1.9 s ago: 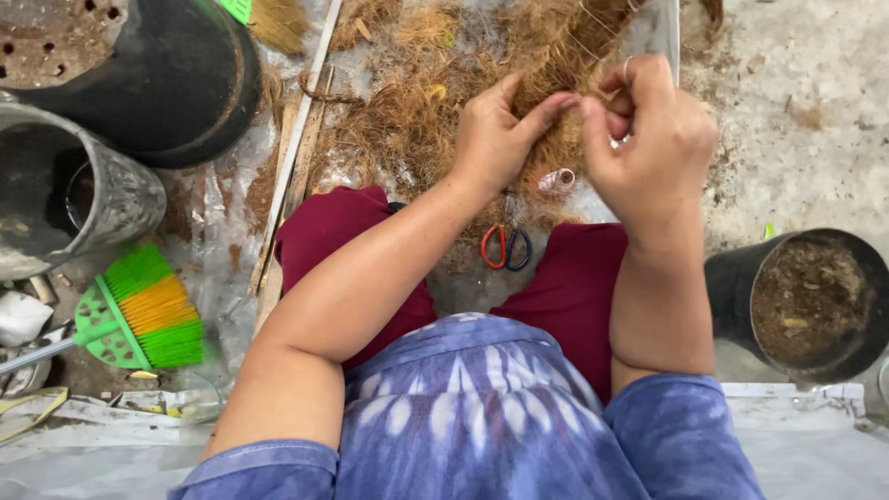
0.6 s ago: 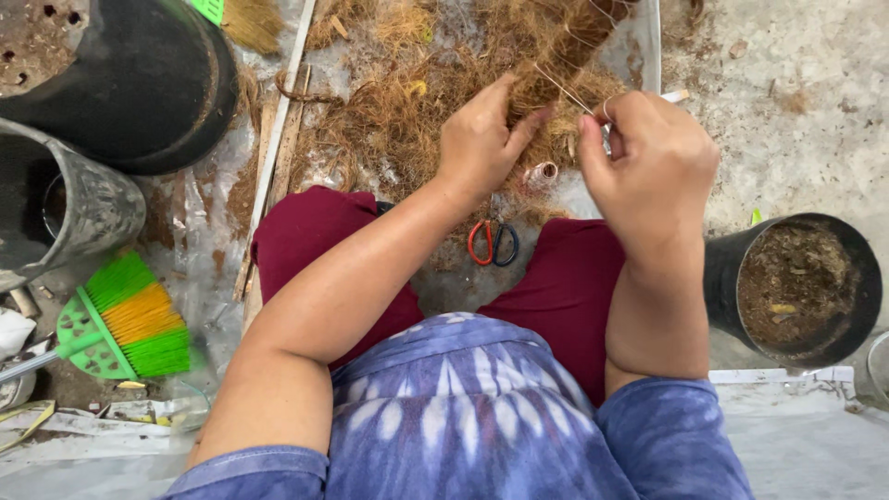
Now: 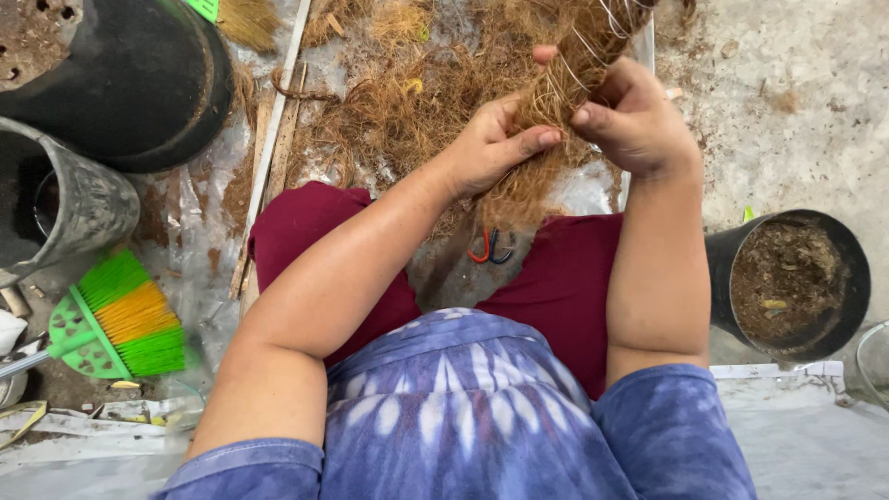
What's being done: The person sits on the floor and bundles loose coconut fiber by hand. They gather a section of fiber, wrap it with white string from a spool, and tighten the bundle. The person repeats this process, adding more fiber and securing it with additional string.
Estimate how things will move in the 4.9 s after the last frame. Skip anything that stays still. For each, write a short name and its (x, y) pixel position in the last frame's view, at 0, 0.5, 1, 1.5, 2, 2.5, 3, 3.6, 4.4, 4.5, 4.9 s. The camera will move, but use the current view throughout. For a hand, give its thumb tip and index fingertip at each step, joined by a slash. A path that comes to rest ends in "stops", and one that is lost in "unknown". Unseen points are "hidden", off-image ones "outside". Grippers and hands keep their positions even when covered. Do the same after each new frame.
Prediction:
stick wrapped in coconut fiber: (558, 92) (559, 35) (541, 7) outside outside outside outside outside outside outside outside
white string: (575, 92) (562, 46) (567, 4) outside outside outside outside outside outside outside outside
left hand: (553, 135)/(561, 123) (517, 49)/(553, 45) (539, 56)/(540, 20) (515, 4)/(527, 6) outside/(535, 57) outside outside outside outside outside outside
right hand: (578, 117)/(552, 64) (557, 64)/(552, 7) outside outside outside outside outside outside outside outside outside

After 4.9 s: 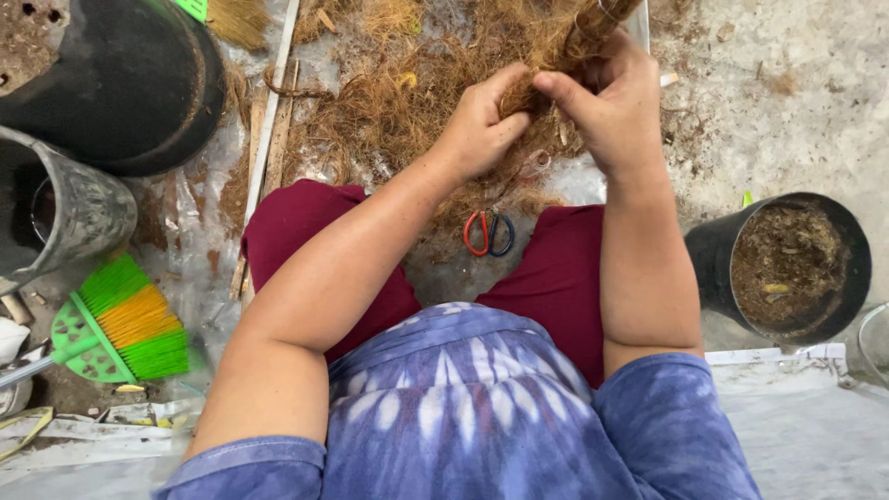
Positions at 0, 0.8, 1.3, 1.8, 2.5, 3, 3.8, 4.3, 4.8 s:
stick wrapped in coconut fiber: (553, 64) (532, 48) (551, 67) (534, 57) (512, 28) (550, 69) (535, 20) (504, 1) (528, 17)
white string: (567, 58) (550, 63) (561, 70) (571, 60) (558, 9) (550, 81) (587, 1) (555, 26) (541, 25)
left hand: (526, 114)/(530, 62) (517, 92)/(508, 55) (527, 110)/(549, 97) (514, 104)/(531, 90) (503, 68)/(517, 58) (509, 130)/(549, 122) (537, 59)/(542, 42) (513, 31)/(521, 22) (527, 51)/(532, 37)
right hand: (544, 84)/(563, 34) (573, 74)/(605, 43) (578, 98)/(573, 30) (594, 80)/(593, 67) outside/(636, 34) (563, 105)/(529, 48) (572, 3)/outside outside/(685, 46) (549, 43)/(579, 59)

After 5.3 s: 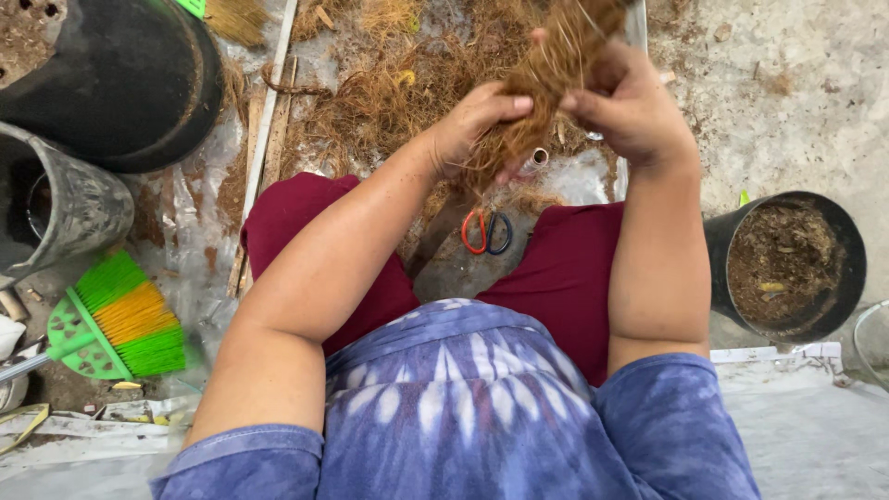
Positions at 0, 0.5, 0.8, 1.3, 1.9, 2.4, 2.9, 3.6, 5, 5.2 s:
stick wrapped in coconut fiber: (542, 86) (566, 93) (561, 94) (556, 84) (536, 66) (517, 52) (534, 67) (548, 80) (545, 60) (535, 59)
white string: (561, 86) (572, 101) (578, 85) (618, 78) (563, 43) (569, 37) (573, 45) (578, 79) (595, 82) (569, 69)
left hand: (526, 101)/(542, 117) (544, 125)/(571, 99) (522, 122)/(563, 86) (555, 119)/(562, 74) (524, 94)/(536, 71) (510, 83)/(526, 72) (517, 100)/(537, 83) (520, 112)/(544, 104) (537, 91)/(537, 66) (533, 84)/(533, 63)
right hand: (567, 105)/(548, 48) (575, 116)/(567, 64) (584, 92)/(586, 47) (589, 75)/(603, 22) (584, 58)/(606, 32) (616, 60)/(619, 72) (606, 48)/(621, 48) (581, 88)/(585, 46) (572, 76)/(598, 62) (588, 74)/(610, 51)

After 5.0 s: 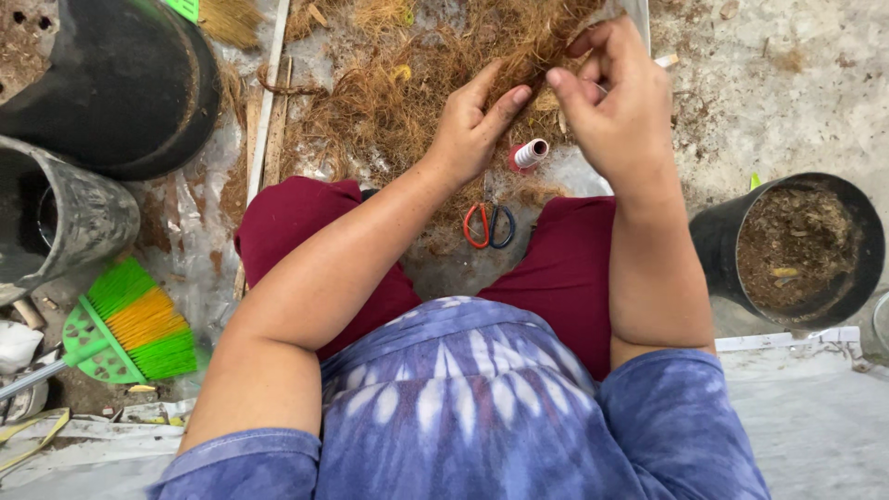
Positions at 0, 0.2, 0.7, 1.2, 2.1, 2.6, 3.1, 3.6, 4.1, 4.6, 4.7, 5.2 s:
stick wrapped in coconut fiber: (531, 58) (521, 58) (519, 51) (520, 43) (524, 49) (494, 73) (505, 75) (516, 85) (540, 105) (515, 76) (517, 81) (482, 66)
white string: (583, 81) (556, 68) (560, 59) (545, 51) (546, 64) (546, 71) (529, 52) (533, 62) (545, 99) (520, 63) (531, 56) (509, 65)
left hand: (523, 92)/(524, 65) (519, 85)/(519, 61) (518, 81)/(518, 53) (519, 71)/(526, 51) (518, 78)/(521, 53) (490, 80)/(493, 48) (487, 65)/(510, 47) (486, 69)/(527, 84) (507, 80)/(541, 117) (526, 105)/(516, 52) (527, 106)/(522, 68) (488, 78)/(503, 66)
right hand: (559, 76)/(585, 59) (576, 73)/(598, 47) (583, 43)/(602, 26) (562, 61)/(574, 80) (532, 40)/outside (581, 64)/(595, 93) (609, 73)/(590, 92) (583, 28)/(574, 39) (572, 92)/(556, 56) (531, 57)/(536, 34) (534, 52)/(539, 29) (548, 64)/(560, 49)

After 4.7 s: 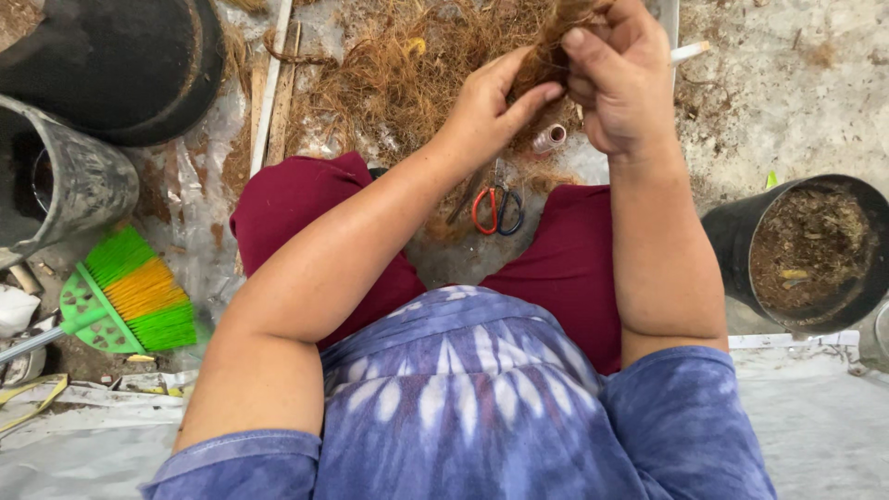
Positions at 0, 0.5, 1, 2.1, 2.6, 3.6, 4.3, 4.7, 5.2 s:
stick wrapped in coconut fiber: (547, 61) (509, 42) (530, 54) (548, 56) (535, 48) (511, 38) (547, 91) (540, 52) (527, 58)
white string: (567, 33) (542, 43) (536, 46) (574, 43) (562, 42) (555, 39) (556, 84) (554, 51) (561, 55)
left hand: (554, 90)/(552, 46) (515, 56)/(531, 43) (521, 56)/(544, 64) (547, 95)/(544, 46) (528, 86)/(526, 58) (515, 64)/(518, 50) (526, 105)/(546, 140) (530, 72)/(547, 52) (530, 82)/(539, 48)
right hand: (572, 30)/(578, 3) (586, 44)/(600, 27) (552, 62)/(576, 79) (556, 43)/(576, 19) (606, 20)/(620, 2) (649, 46)/(628, 83) (562, 108)/(545, 55) (571, 42)/(582, 3) (602, 41)/(608, 43)

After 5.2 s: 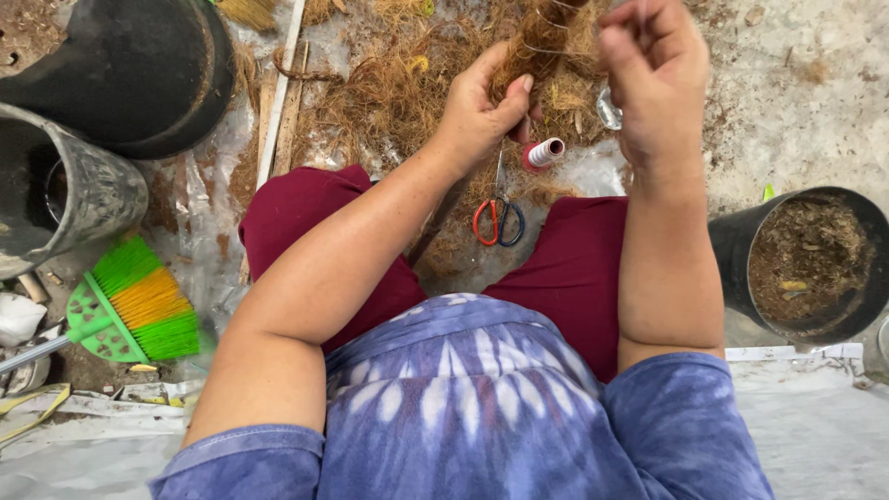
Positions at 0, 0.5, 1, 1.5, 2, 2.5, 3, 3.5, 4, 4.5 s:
stick wrapped in coconut fiber: (528, 58) (553, 84) (553, 52) (524, 51) (549, 86) (561, 63) (517, 39) (520, 39) (538, 81) (550, 70)
white string: (561, 53) (547, 100) (549, 55) (546, 47) (544, 97) (556, 68) (552, 49) (533, 62) (547, 78) (552, 57)
left hand: (531, 81)/(539, 48) (522, 98)/(539, 145) (535, 81)/(549, 72) (505, 57)/(531, 53) (514, 68)/(554, 107) (536, 91)/(550, 43) (502, 61)/(517, 21) (503, 60)/(520, 16) (509, 69)/(555, 86) (517, 68)/(554, 87)
right hand: (602, 38)/(608, 41) (561, 118)/(547, 47) (552, 69)/(572, 19) (576, 53)/(583, 46) (558, 118)/(546, 50) (547, 85)/(579, 25) (615, 29)/(623, 42) (550, 93)/(583, 131) (569, 87)/(572, 84) (558, 75)/(567, 17)

